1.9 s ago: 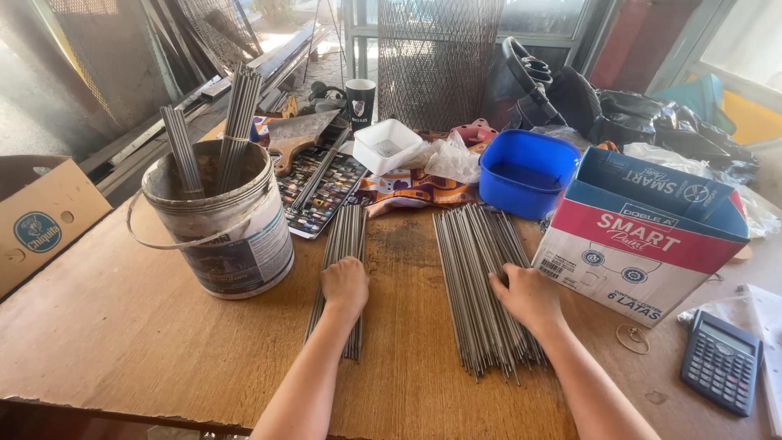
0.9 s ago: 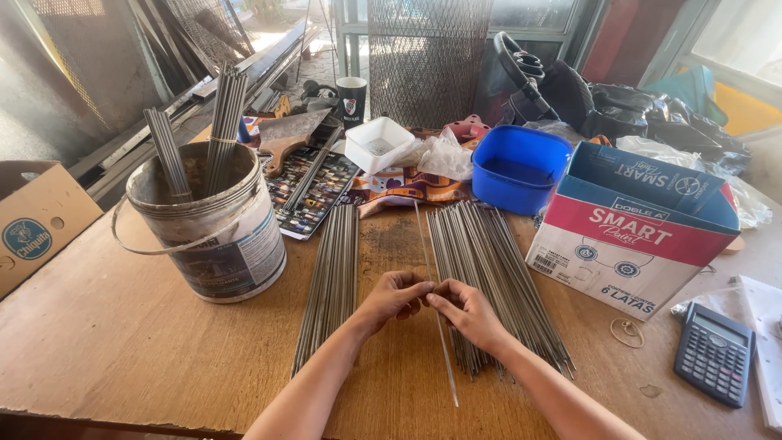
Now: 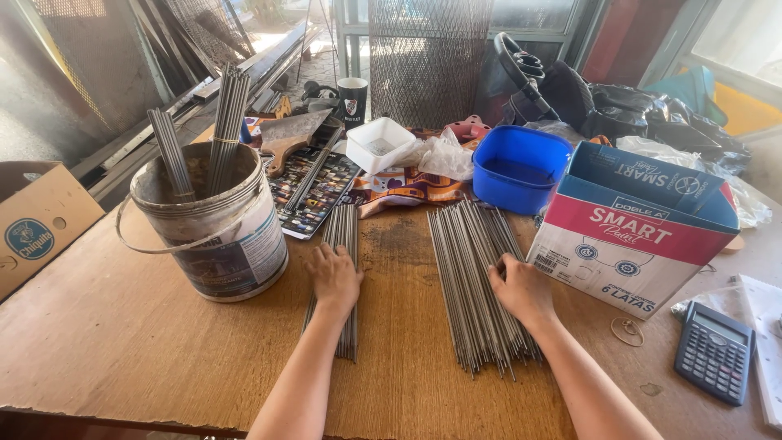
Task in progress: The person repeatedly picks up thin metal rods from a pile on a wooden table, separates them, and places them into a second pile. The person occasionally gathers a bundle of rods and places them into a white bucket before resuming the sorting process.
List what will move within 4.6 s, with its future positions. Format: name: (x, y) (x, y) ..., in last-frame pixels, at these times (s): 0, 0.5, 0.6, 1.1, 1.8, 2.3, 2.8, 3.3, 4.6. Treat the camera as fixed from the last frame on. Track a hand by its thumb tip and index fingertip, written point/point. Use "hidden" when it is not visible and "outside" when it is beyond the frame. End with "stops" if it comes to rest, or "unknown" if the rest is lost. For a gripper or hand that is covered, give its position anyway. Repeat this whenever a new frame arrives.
thin metal rod: hidden hidden hidden (372, 275) (443, 290) (495, 270) hidden hidden hidden
left hand: (357, 271)/(339, 255) (354, 269)/(356, 274) (353, 269)/(356, 275) (376, 267)/(370, 276) (415, 271)/(411, 278) (367, 274)/(342, 264) (355, 273)/(335, 270) (355, 276)/(351, 279) (422, 273)/(426, 280)
right hand: (489, 274)/(496, 280) (489, 275)/(498, 282) (491, 274)/(500, 281) (484, 274)/(493, 279) (445, 293)/(445, 312) (490, 274)/(501, 284) (495, 275)/(505, 279) (498, 276)/(506, 277) (428, 293)/(419, 309)

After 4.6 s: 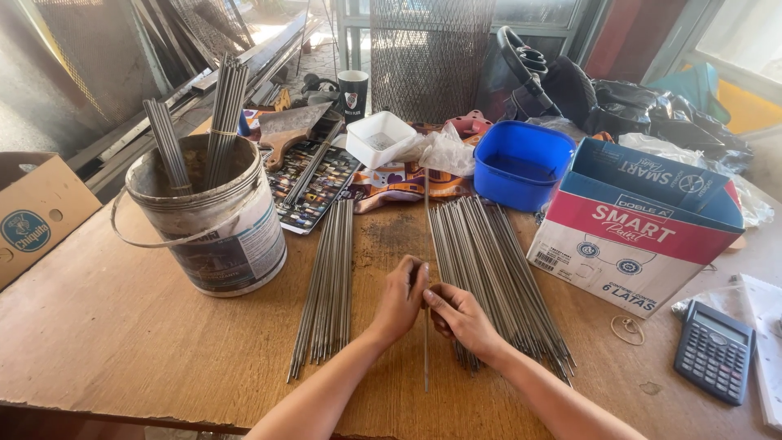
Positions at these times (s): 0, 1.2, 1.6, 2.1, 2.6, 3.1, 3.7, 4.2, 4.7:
thin metal rod: hidden hidden hidden (369, 266) (410, 279) (426, 284) (487, 264) hidden hidden
left hand: (424, 269)/(428, 276) (354, 265)/(343, 265) (346, 265)/(343, 267) (374, 257)/(371, 269) (410, 260)/(411, 274) (417, 262)/(421, 275) (367, 268)/(348, 263) (352, 265)/(338, 262) (348, 268)/(344, 270)
right hand: (429, 290)/(420, 306) (492, 274)/(500, 281) (497, 274)/(506, 280) (497, 273)/(509, 280) (423, 295)/(414, 314) (428, 294)/(423, 307) (482, 270)/(492, 277) (495, 278)/(506, 287) (492, 279)/(509, 280)

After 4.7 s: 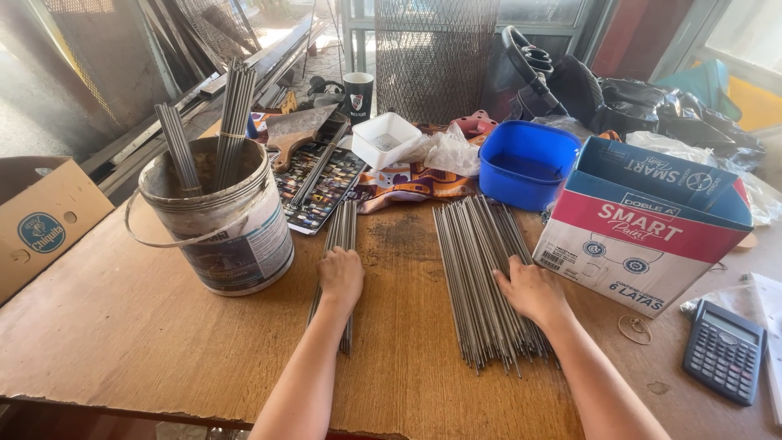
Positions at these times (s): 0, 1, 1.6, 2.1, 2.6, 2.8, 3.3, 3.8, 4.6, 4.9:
thin metal rod: hidden (436, 272) (444, 277) (491, 268) hidden hidden hidden hidden hidden hidden
thin metal rod: hidden hidden hidden hidden hidden hidden (362, 270) (425, 285) (462, 295) (494, 275)
left hand: (353, 268)/(348, 270) (441, 271)/(440, 276) (440, 266)/(438, 270) (361, 270)/(351, 262) (351, 272)/(344, 275) (350, 272)/(347, 275) (368, 268)/(360, 271) (429, 277)/(431, 287) (432, 279)/(424, 283) (373, 266)/(362, 266)
right hand: (496, 278)/(512, 279) (434, 288)/(422, 305) (445, 285)/(439, 297) (486, 267)/(494, 276) (499, 276)/(512, 284) (498, 274)/(512, 282) (480, 270)/(488, 277) (460, 273)/(456, 291) (458, 275)/(456, 287) (488, 268)/(490, 275)

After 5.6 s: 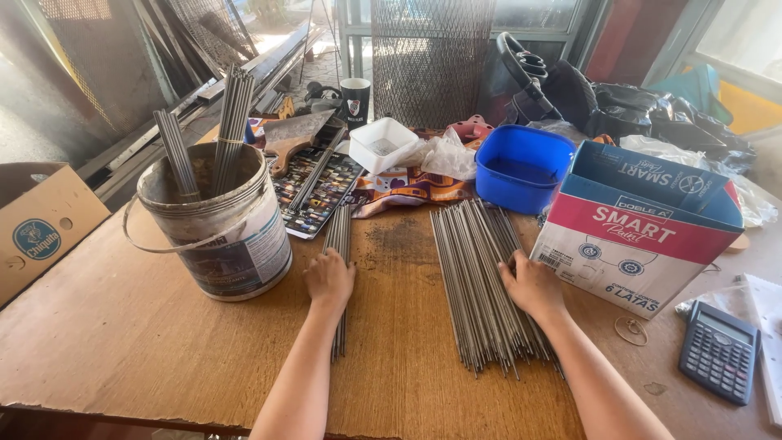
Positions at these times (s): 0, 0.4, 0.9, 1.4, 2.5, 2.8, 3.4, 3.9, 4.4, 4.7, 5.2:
small bundle of thin metal rods: (332, 280) (332, 280) (332, 280) (332, 280) (332, 280) (332, 280) (332, 280) (341, 281) (356, 283) (374, 285) (360, 286)
thin metal rod: hidden hidden hidden hidden (461, 279) (496, 252) hidden hidden hidden hidden hidden
left hand: (352, 267)/(336, 266) (347, 266)/(337, 272) (345, 270)/(339, 271) (349, 277)/(352, 278) (442, 287)/(442, 283) (361, 261)/(349, 261) (359, 274)/(337, 270) (358, 277)/(341, 270) (372, 278)/(356, 269) (391, 282)/(369, 267) (376, 292)/(368, 269)
right hand: (499, 268)/(509, 273) (500, 269)/(510, 271) (499, 271)/(510, 271) (488, 268)/(496, 269) (466, 274)/(460, 282) (493, 262)/(495, 268) (497, 275)/(504, 279) (492, 275)/(501, 276) stops

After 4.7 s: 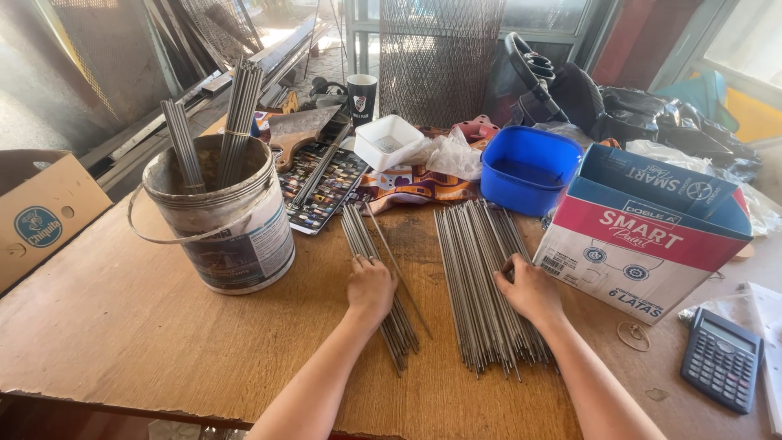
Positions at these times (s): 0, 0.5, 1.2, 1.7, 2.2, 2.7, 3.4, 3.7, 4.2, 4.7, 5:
thin metal rod: hidden hidden hidden (367, 270) (431, 284) (484, 278) hidden hidden hidden hidden hidden
left hand: (394, 280)/(372, 264) (379, 289)/(372, 266) (370, 271)/(355, 283) (378, 249)/(376, 260) (433, 270)/(429, 274) (402, 255)/(377, 247) (407, 272)/(357, 246) (394, 279)/(365, 252) (401, 297)/(379, 264) (395, 279)/(378, 252) (389, 266)/(371, 261)
right hand: (496, 279)/(505, 278) (495, 276)/(505, 276) (493, 278)/(506, 277) (490, 276)/(498, 275) (433, 292)/(429, 317) (468, 278)/(480, 293) (509, 283)/(515, 289) (509, 284)/(516, 291) (493, 276)/(510, 275) (486, 281)/(498, 280) (483, 277)/(494, 277)

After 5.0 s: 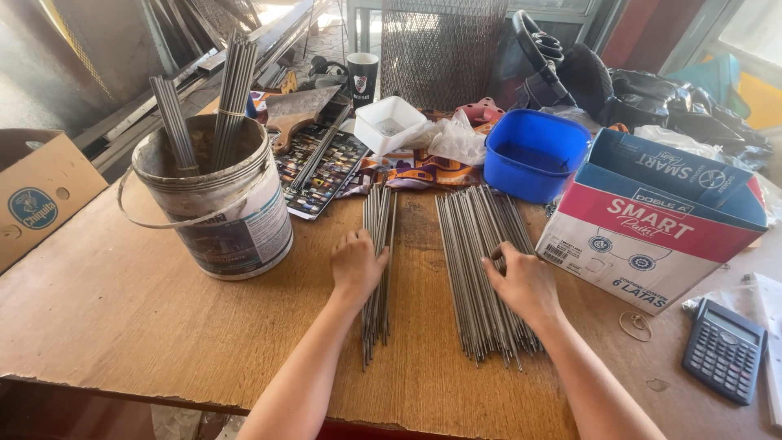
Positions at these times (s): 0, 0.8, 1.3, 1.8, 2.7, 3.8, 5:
thin metal rod: hidden (404, 267) (404, 251) (446, 279) hidden hidden hidden
left hand: (388, 253)/(369, 248) (410, 276)/(396, 279) (407, 257)/(402, 268) (447, 276)/(449, 292) (390, 277)/(386, 276) (440, 256)/(443, 270) (386, 267)/(373, 270)
right hand: (484, 266)/(494, 265) (472, 269)/(478, 273) (462, 271)/(467, 276) (456, 264)/(449, 275) (499, 263)/(508, 263) (431, 284)/(428, 302) (490, 280)/(503, 292)

